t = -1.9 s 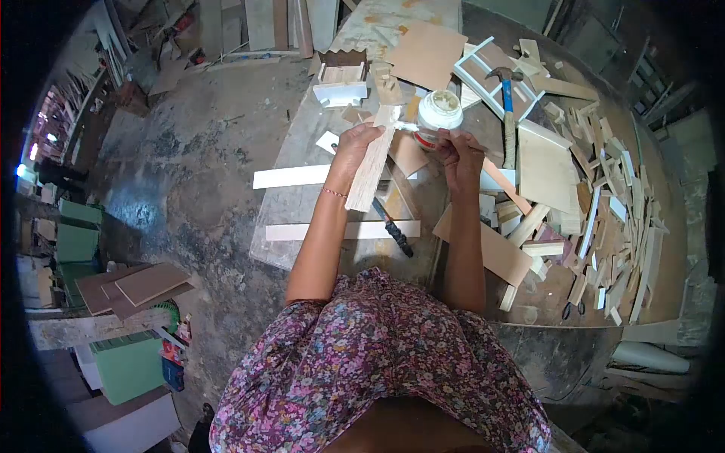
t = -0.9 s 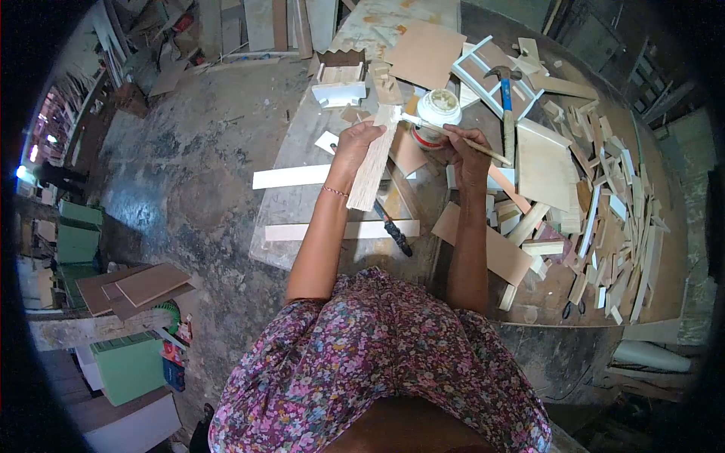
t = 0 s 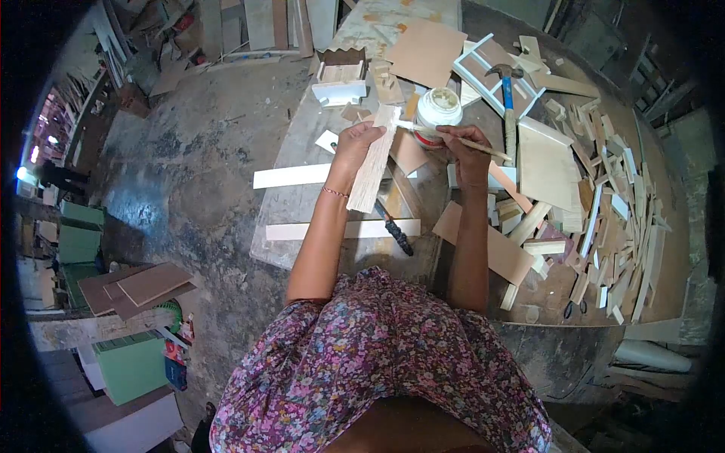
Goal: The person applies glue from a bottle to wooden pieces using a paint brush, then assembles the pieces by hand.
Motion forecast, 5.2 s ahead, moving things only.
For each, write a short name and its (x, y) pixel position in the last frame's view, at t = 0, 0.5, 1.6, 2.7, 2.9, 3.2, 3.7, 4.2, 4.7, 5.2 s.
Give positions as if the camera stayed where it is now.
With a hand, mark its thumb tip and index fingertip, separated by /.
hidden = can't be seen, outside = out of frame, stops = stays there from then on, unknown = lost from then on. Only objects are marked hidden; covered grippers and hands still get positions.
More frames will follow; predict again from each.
right hand: (450, 134)/(453, 132) (451, 132)/(456, 131) (450, 139)/(455, 139) (444, 139)/(446, 138) (444, 142)/(446, 141) (455, 144)/(457, 143) (451, 139)/(454, 139) (456, 130)/(458, 131) (464, 126)/(464, 126) (455, 132)/(457, 132)

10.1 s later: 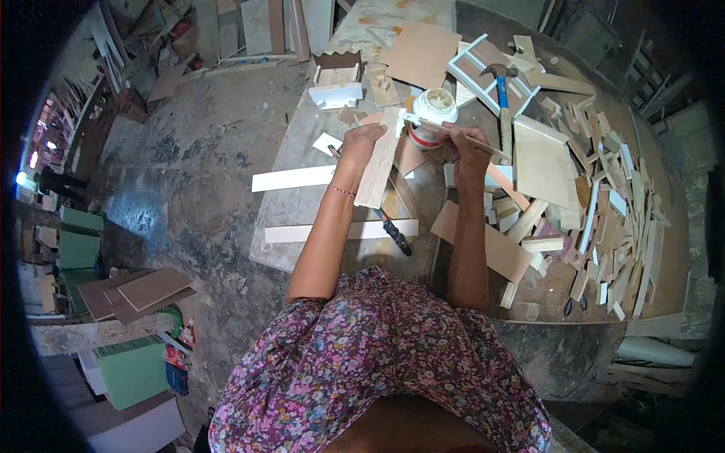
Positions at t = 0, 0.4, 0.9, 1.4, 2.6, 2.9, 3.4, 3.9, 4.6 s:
light wooden strip: (381, 156) (379, 155) (379, 154) (380, 154) (383, 145) stops
wooden-handled paint brush: (457, 134) (451, 141) (449, 144) (438, 143) (438, 136) (435, 138) (443, 134) (430, 142) (450, 139)
right hand: (456, 130)/(457, 131) (450, 137)/(452, 139) (452, 141)/(453, 142) (442, 142)/(442, 141) (440, 133)/(439, 131) (437, 134)/(436, 132) (453, 137)/(453, 135) (429, 145)/(434, 141) (449, 139)/(452, 137)

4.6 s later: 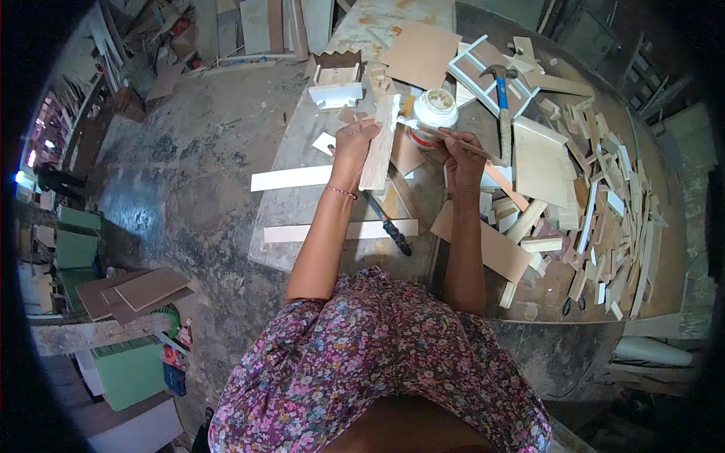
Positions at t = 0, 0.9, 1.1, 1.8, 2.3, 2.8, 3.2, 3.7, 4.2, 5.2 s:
right hand: (451, 139)/(453, 138) (446, 140)/(449, 139) (448, 136)/(451, 134) (447, 141)/(451, 140) (450, 144)/(452, 141) (441, 142)/(442, 137) (438, 146)/(437, 143) (461, 138)/(461, 135) (452, 134)/(452, 137) (461, 130)/(462, 133)

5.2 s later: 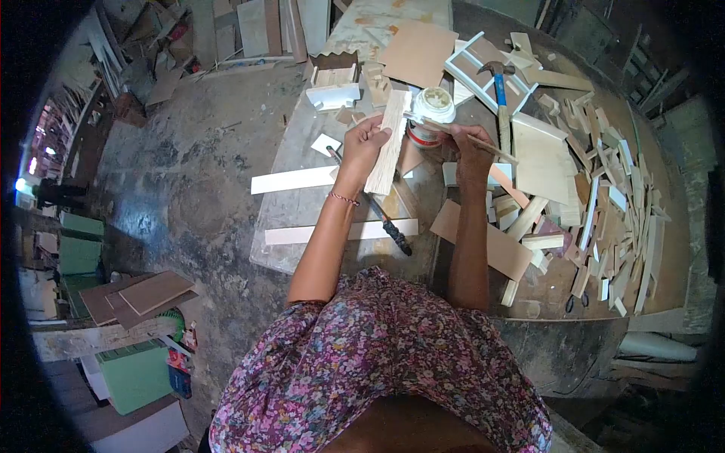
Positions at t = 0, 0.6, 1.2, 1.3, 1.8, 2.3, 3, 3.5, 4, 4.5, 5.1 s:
wooden-handled paint brush: (462, 136) (471, 135) (470, 129) (468, 132) (459, 140) (466, 137) (457, 144) (454, 145) (433, 145) (441, 145) (438, 147)
left hand: (389, 130)/(391, 119) (395, 134)/(398, 124) (400, 135)/(401, 125) (399, 135)/(400, 125) (394, 130)/(395, 123) (395, 129)/(398, 123) (392, 127)/(394, 119) (388, 124)/(390, 118) (388, 131)/(397, 134) (383, 126)/(391, 124) (384, 127)/(392, 126)
right hand: (457, 128)/(458, 131) (467, 127)/(468, 131) (468, 121)/(468, 126) (464, 123)/(464, 127) (454, 133)/(457, 137) (467, 130)/(466, 134) (454, 137)/(454, 140) (452, 140)/(454, 142) (431, 142)/(431, 138) (440, 143)/(440, 140) (434, 144)/(434, 142)

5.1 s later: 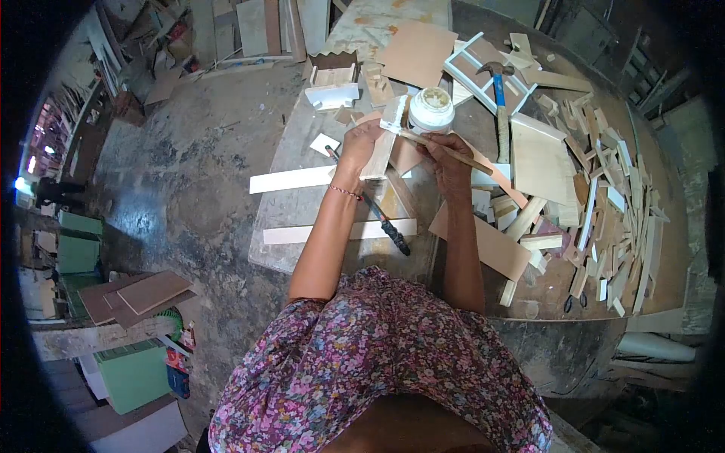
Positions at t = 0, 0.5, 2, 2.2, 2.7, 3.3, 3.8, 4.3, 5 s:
light wooden strip: (386, 138) (371, 136) (376, 125) (381, 128) (381, 130) (389, 135) (392, 130) (404, 120) (405, 117)
wooden-handled paint brush: (437, 147) (440, 150) (453, 140) (452, 141) (456, 146) (460, 140) (458, 144) (473, 106) (444, 94)
left hand: (383, 127)/(391, 125) (367, 125)/(375, 125) (372, 111)/(371, 103) (378, 115)/(377, 107) (379, 116)/(378, 107) (388, 121)/(389, 113) (388, 117)/(385, 110) (402, 110)/(399, 103) (403, 107)/(399, 100)
right hand: (433, 144)/(433, 142) (433, 150)/(434, 148) (451, 137)/(452, 135) (445, 137)/(447, 133) (446, 143)/(449, 138) (449, 135)/(453, 132) (448, 138)/(451, 136) (464, 99)/(466, 101) (434, 96)/(443, 90)

